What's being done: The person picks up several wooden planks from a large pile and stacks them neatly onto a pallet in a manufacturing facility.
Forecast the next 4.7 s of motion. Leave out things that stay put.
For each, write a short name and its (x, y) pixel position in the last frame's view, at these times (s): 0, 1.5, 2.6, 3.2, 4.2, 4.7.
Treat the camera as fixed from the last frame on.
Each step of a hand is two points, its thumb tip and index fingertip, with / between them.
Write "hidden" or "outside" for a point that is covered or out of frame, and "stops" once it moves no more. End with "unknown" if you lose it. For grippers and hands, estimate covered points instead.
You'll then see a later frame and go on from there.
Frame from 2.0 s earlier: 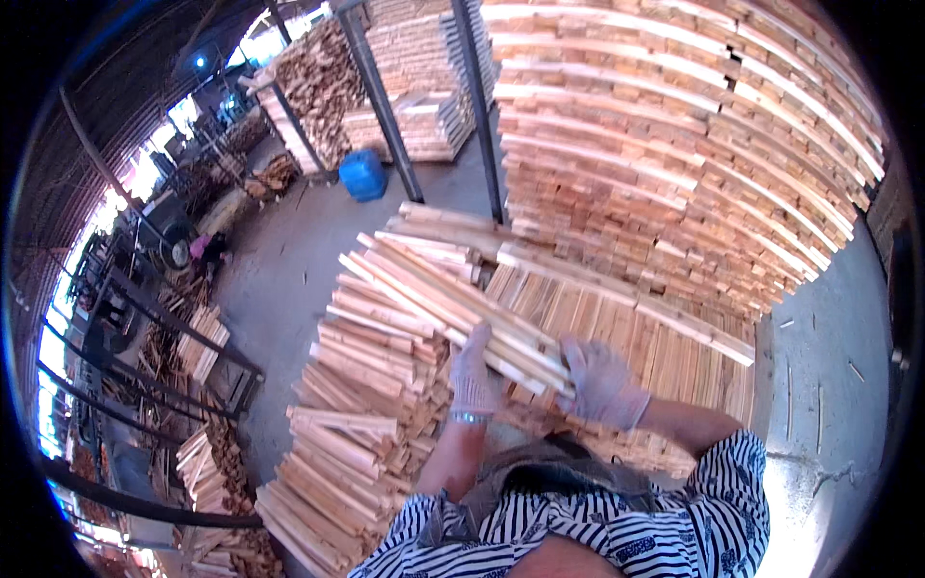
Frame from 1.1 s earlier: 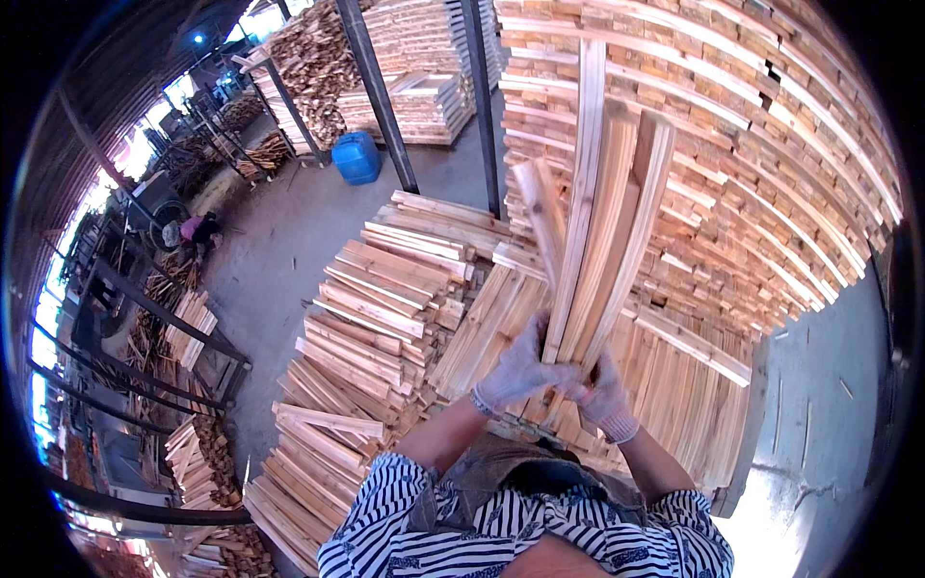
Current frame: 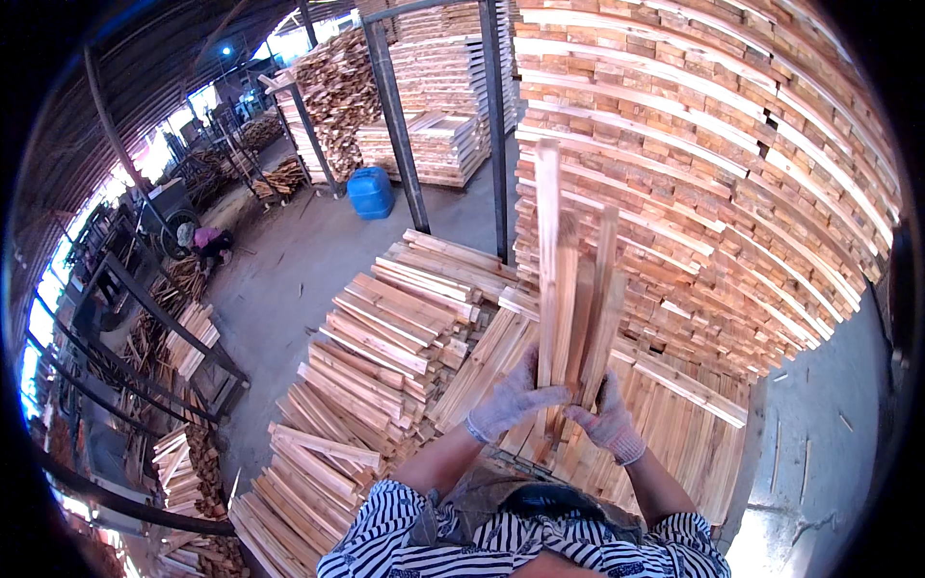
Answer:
pale wooden slat: hidden (506, 431) (518, 436) (351, 487) hidden hidden
narrow wooden slat: hidden (635, 455) (668, 473) hidden hidden hidden
bundle of wooden planks: hidden hidden hidden (266, 559) (251, 538) (252, 533)
left hand: (572, 390)/(560, 340) (543, 447)/(548, 440) (542, 443)/(545, 420) (370, 508)/(360, 501) (267, 556)/(283, 558) (268, 559)/(283, 556)
right hand: (565, 412)/(590, 358) (650, 484)/(659, 456) (665, 492)/(665, 466) (431, 529)/(429, 519) (296, 573)/(293, 546) (291, 571)/(297, 547)

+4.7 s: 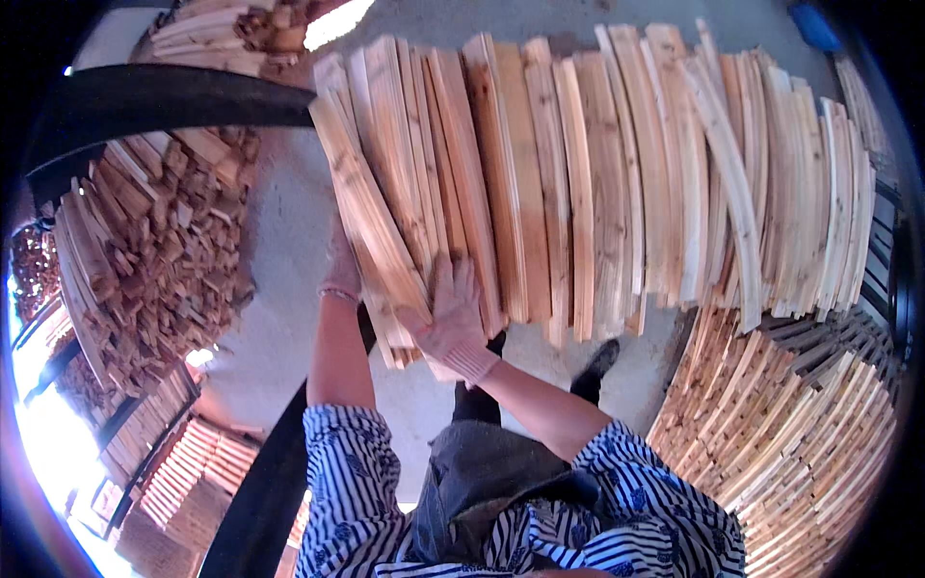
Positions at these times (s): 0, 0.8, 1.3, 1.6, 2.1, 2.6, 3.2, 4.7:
bundle of wooden planks: (402, 210) (412, 206) (412, 226) (413, 232) (473, 291) (527, 322) (768, 414) (810, 389)
left hand: (336, 212)/(364, 206) (335, 220)/(367, 218) (355, 238)/(388, 230) (361, 233)/(392, 227) (466, 335)/(445, 301) (478, 342)/(477, 321) (719, 440)/(699, 371) (812, 347)/(820, 303)
right hand: (401, 307)/(452, 250) (408, 299)/(448, 250) (441, 272)/(481, 208) (440, 265)/(470, 213) (545, 347)/(584, 290) (556, 357)/(581, 301) (717, 442)/(731, 380) (808, 401)/(807, 405)

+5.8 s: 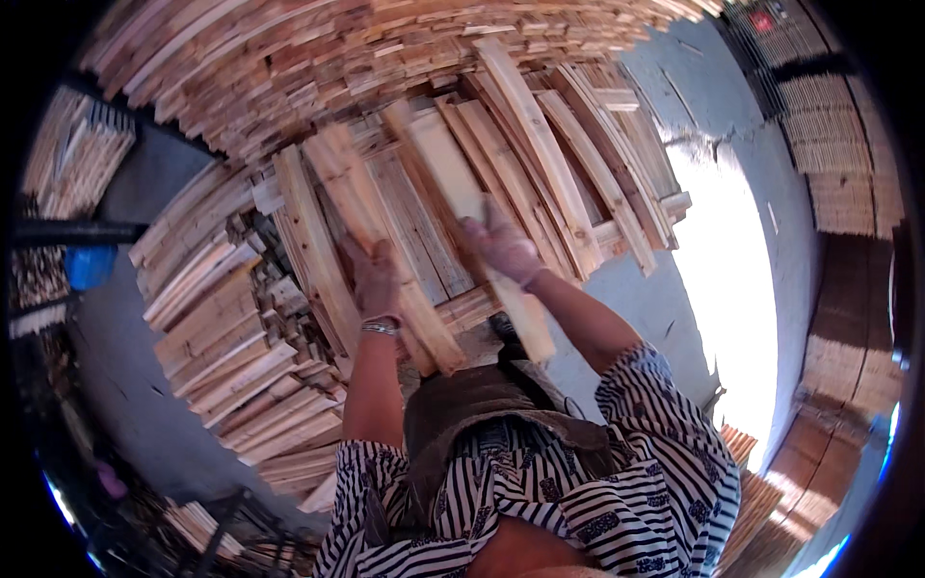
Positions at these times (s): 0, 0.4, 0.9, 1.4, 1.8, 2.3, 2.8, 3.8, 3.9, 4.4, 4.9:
bundle of wooden planks: (441, 217) (464, 212) (504, 192) (508, 193) (437, 223) (364, 262) (394, 250) stops
left hand: (394, 244)/(362, 235) (363, 244)/(331, 236) (505, 214)/(468, 199) (479, 198)/(459, 198) (413, 223)/(378, 212) (323, 294)/(309, 286) (310, 279)/(286, 274) (589, 192)/(571, 174) (594, 183)/(568, 175) (476, 215)/(426, 205) (419, 278)/(363, 264)
right hand: (458, 239)/(480, 202) (432, 222)/(453, 185) (552, 188)/(571, 163) (554, 194)/(570, 158) (472, 232)/(499, 195) (412, 254)/(427, 214) (456, 208)/(471, 167) (617, 164)/(628, 147) (621, 164)/(631, 145) (615, 159)/(614, 134) (465, 205)/(476, 184)

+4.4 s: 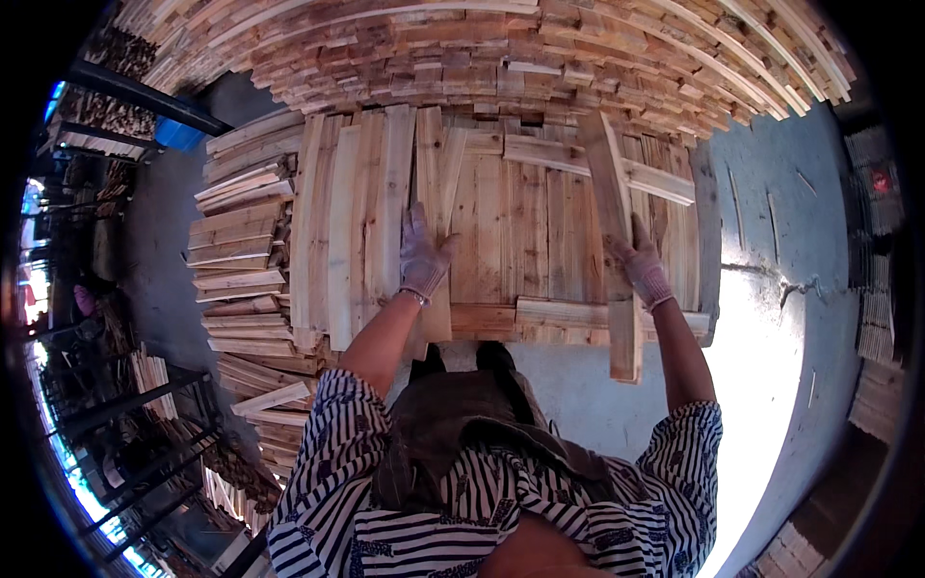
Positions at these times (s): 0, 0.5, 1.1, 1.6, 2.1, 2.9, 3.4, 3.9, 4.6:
bundle of wooden planks: hidden hidden hidden hidden (269, 452) (307, 455) (301, 471) (297, 462) (290, 484)
left hand: (446, 234)/(407, 207) (380, 264)/(347, 232) (387, 272)/(354, 231) (328, 267)/(319, 276) (304, 332)/(289, 330) (351, 465)/(361, 458) (333, 483)/(345, 472) (344, 473)/(346, 465) (325, 497)/(345, 483)
right hand: (608, 238)/(628, 216) (443, 222)/(473, 211) (487, 213)/(515, 200) (468, 226)/(511, 208) (429, 244)/(444, 213) (367, 419)/(362, 412) (350, 434)/(348, 423) (317, 440)/(329, 425) (321, 467)/(337, 452)

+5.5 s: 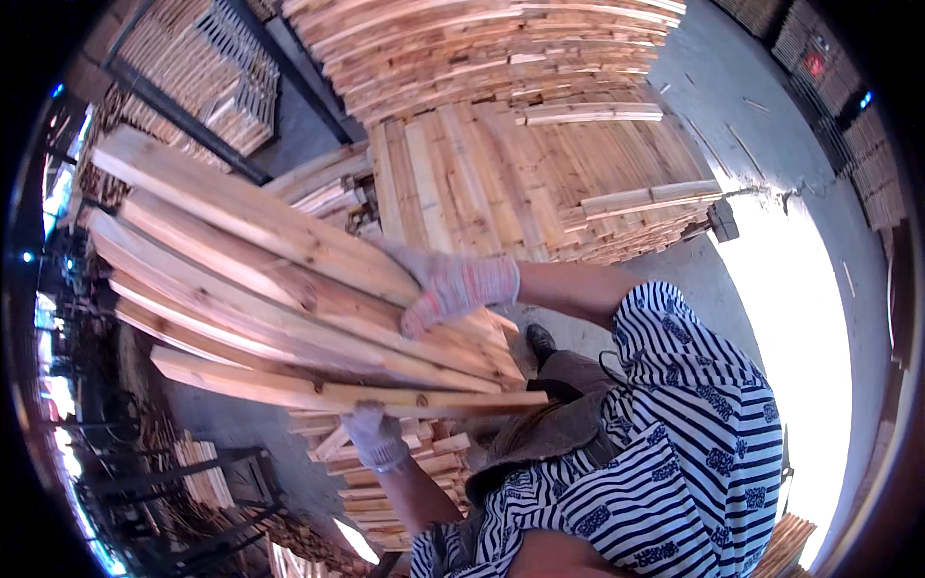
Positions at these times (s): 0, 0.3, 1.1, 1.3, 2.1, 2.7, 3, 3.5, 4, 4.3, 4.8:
bundle of wooden planks: (311, 289) (283, 89) (451, 116) (543, 129) (637, 163) stops
orange-toned wooden plank: hidden hidden hidden hidden (571, 153) (549, 160) (526, 166) stops
wide yellowish wooden plank: hidden hidden hidden hidden (662, 134) (609, 134) (603, 142) (601, 139) (566, 143) (545, 150) (576, 137)
left hand: (372, 400)/(352, 375) (371, 215)/(334, 182) (438, 146)/(436, 144) (537, 123)/(541, 127) (570, 159)/(566, 169) (557, 176)/(518, 158) (528, 186)/(495, 161) (509, 190)/(477, 169) (515, 196)/(477, 175) (515, 204)/(478, 176) (503, 204)/(468, 175)
right hand: (410, 344)/(358, 244) (456, 139)/(422, 40) (487, 114)/(496, 104) (573, 110)/(589, 113) (656, 159)/(663, 138) (612, 163)/(617, 146) (606, 165)/(611, 150) (590, 158)/(607, 155) (559, 170)/(582, 153) (540, 176)/(555, 167) (573, 151)/(588, 138)

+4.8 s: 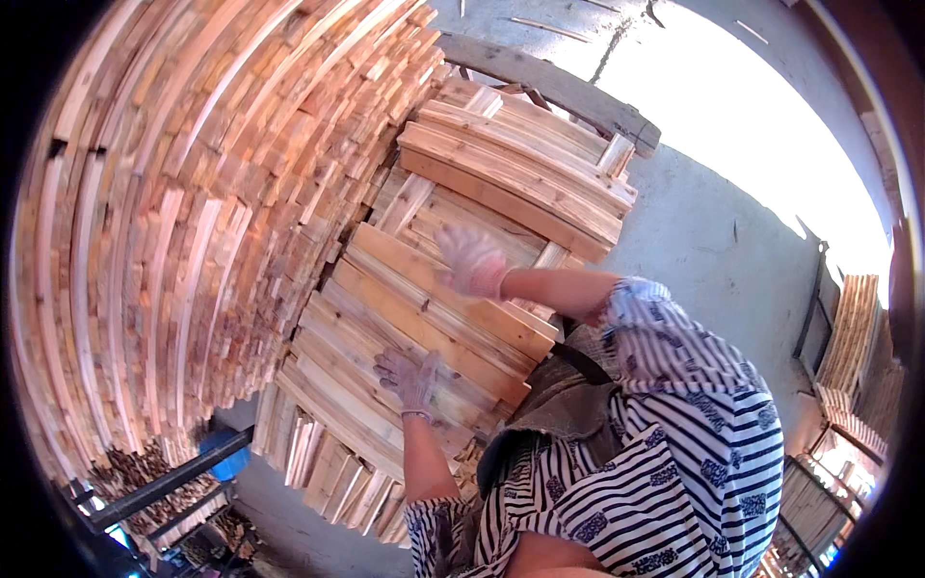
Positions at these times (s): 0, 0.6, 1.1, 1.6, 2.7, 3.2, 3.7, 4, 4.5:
bundle of wooden planks: (513, 173) (513, 173) (526, 168) (518, 165) (502, 172) (466, 233) (452, 245) hidden hidden
left hand: (434, 355)/(383, 351) (502, 186)/(492, 202) (525, 170)/(512, 188) (474, 246)/(464, 255) (455, 327)/(402, 346) (453, 320)/(399, 335) (469, 310)/(422, 312) (525, 264)/(495, 246) (557, 362)/(534, 349)
right hand: (446, 268)/(446, 229) (535, 150)/(535, 126) (529, 167)/(532, 134) (529, 175)/(526, 144) (514, 190)/(503, 147) (471, 235)/(475, 203) (466, 239)/(468, 207) (484, 242)/(481, 217) (487, 230)/(484, 192)

